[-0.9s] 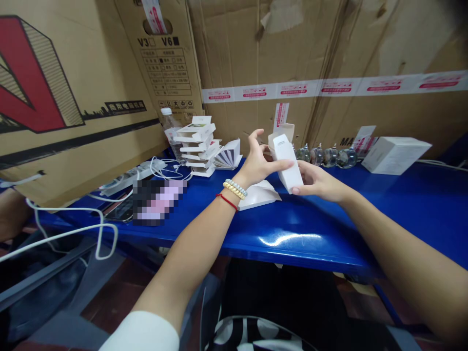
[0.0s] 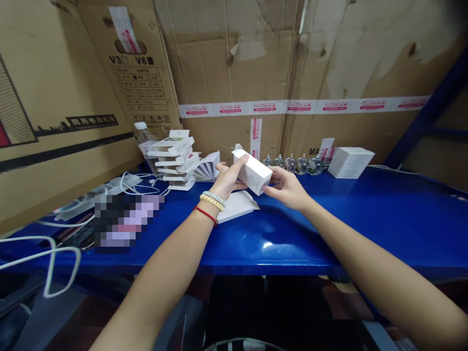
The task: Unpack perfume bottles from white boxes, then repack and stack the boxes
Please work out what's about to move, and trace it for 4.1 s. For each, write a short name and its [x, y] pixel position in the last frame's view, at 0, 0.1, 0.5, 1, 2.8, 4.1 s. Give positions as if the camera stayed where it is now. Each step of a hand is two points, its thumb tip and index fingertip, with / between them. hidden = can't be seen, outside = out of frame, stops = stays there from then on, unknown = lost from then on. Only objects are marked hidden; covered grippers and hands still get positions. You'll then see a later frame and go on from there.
white perfume box with yellow picture: [253, 172] [249, 162] [252, 161] [254, 167] [170, 132] [167, 134]
white cardboard insert: [237, 206] [237, 206] [237, 206] [237, 206] [237, 206] [213, 157]
left hand: [249, 156]/[230, 158] [247, 156]/[233, 150] [246, 172]/[249, 148] [247, 177]/[248, 153] [167, 110]/[159, 114] [222, 150]/[208, 151]
right hand: [264, 188]/[261, 173] [270, 178]/[264, 171] [281, 166]/[267, 167] [284, 185]/[268, 169] [261, 195]/[263, 162] [263, 200]/[259, 170]

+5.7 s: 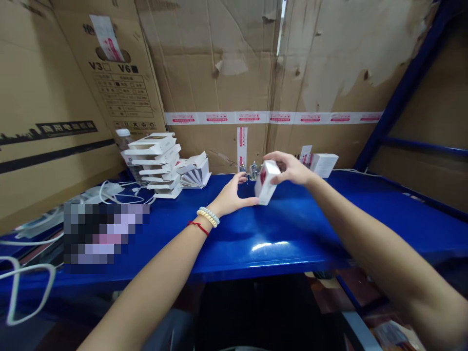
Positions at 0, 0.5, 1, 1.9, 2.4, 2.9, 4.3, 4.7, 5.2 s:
white perfume box with red picture: [267, 182] [250, 197] [253, 186] [251, 193] [249, 193] [242, 194] [222, 182] [217, 182] [213, 198]
white cardboard insert: hidden hidden hidden hidden hidden [255, 197] hidden [275, 198] [266, 204]
left hand: [258, 201]/[246, 172] [251, 209]/[253, 180] [250, 196]/[245, 170] [252, 212]/[249, 178] [249, 212]/[246, 178] [241, 209]/[243, 182] [217, 192]/[222, 168] [223, 192]/[204, 158] [224, 178]/[205, 153]
right hand: [267, 181]/[263, 161] [263, 197]/[247, 174] [251, 181]/[259, 185] [263, 192]/[252, 176] [255, 188]/[251, 190] [246, 202]/[244, 182] unknown

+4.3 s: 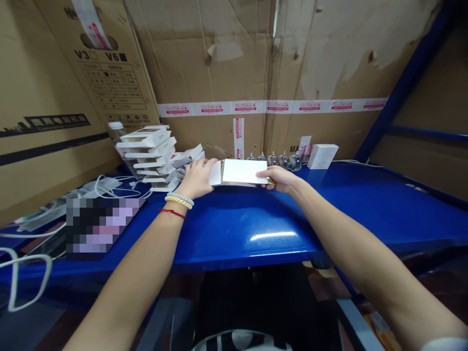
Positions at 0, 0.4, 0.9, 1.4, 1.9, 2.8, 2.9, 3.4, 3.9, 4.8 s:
white perfume box with red picture: [214, 174] [209, 173] [200, 188] stops
white cardboard insert: hidden [267, 188] [257, 194] [246, 194] [214, 195] stops
round glass perfume bottle: hidden hidden hidden [273, 189] [266, 191] [250, 193] [251, 192] [253, 195] [246, 188] [246, 191]
gold spray pump with tube: hidden hidden hidden [288, 184] [283, 183] [276, 182] [276, 182] [277, 186] stops
left hand: [212, 185]/[217, 161] [218, 184]/[199, 150] [218, 170]/[198, 144] [243, 202]/[239, 185] [256, 197]/[251, 184] [258, 203]/[247, 188] [260, 202]/[250, 188] [258, 202]/[252, 194] [250, 200]/[246, 189] [251, 199]/[245, 189]

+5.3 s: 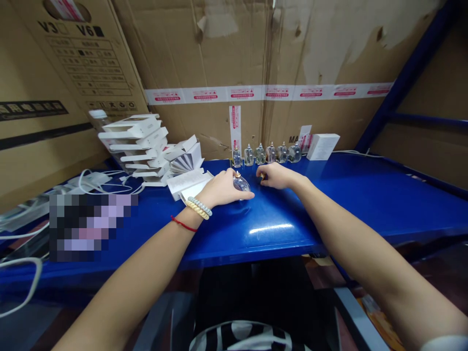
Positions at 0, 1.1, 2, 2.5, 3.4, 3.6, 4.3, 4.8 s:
white cardboard insert: [196, 190] [196, 190] [196, 190] [196, 190] [199, 195] [204, 198] [228, 176] [196, 133]
round glass perfume bottle: [241, 183] [219, 163] [225, 158] stops
gold spray pump with tube: [263, 176] [260, 176] [242, 178] [214, 169] [219, 165] stops
left hand: [253, 195]/[236, 181] [226, 171]/[221, 162] [215, 179]/[214, 167] [199, 174]/[202, 165] [207, 198]/[201, 182] [214, 209]/[208, 178] [231, 199]/[219, 161] [205, 146]/[185, 135]
right hand: [263, 182]/[256, 176] [259, 183]/[253, 176] [244, 181]/[239, 179] [213, 169]/[213, 168] [218, 167]/[221, 171] [218, 178]/[226, 186] [236, 170]/[238, 168] [251, 146]/[252, 149]

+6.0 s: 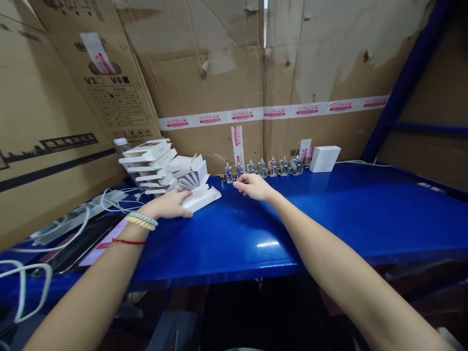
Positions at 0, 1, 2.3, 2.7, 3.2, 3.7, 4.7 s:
white perfume box with red picture: [200, 200] [214, 151] [247, 164] [243, 163] [241, 160] [147, 112] [151, 141]
left hand: [194, 213]/[192, 193] [206, 160]/[199, 158] [234, 182]/[231, 169] [235, 176]/[228, 170] [238, 188]/[224, 167] [159, 137]/[132, 124] [156, 140]/[124, 126]
right hand: [233, 184]/[237, 188] [227, 180]/[235, 162] [247, 159]/[256, 157] [238, 166]/[251, 152] [236, 165]/[250, 152] [242, 159]/[257, 146] [226, 178]/[230, 160]

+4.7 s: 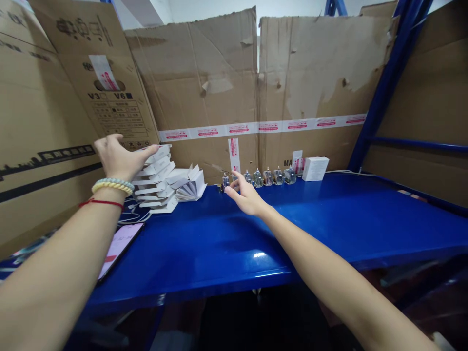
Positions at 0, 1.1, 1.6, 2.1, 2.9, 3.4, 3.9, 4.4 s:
white perfume box with dark picture: [315, 169] [312, 169] [319, 171] [239, 197] [229, 209] [239, 200] stops
left hand: [157, 152]/[127, 140] [235, 204]/[235, 200] [234, 205]/[234, 201] [244, 211]/[235, 185] [231, 217]/[239, 195] [243, 216]/[234, 184] [234, 215]/[237, 192] [232, 215]/[236, 192]
right hand: [225, 189]/[228, 171] [302, 163]/[326, 155] [307, 164]/[323, 157] [240, 196]/[238, 178] [244, 217]/[231, 199] [238, 196]/[244, 199] [246, 205]/[242, 200] [253, 201]/[246, 191]

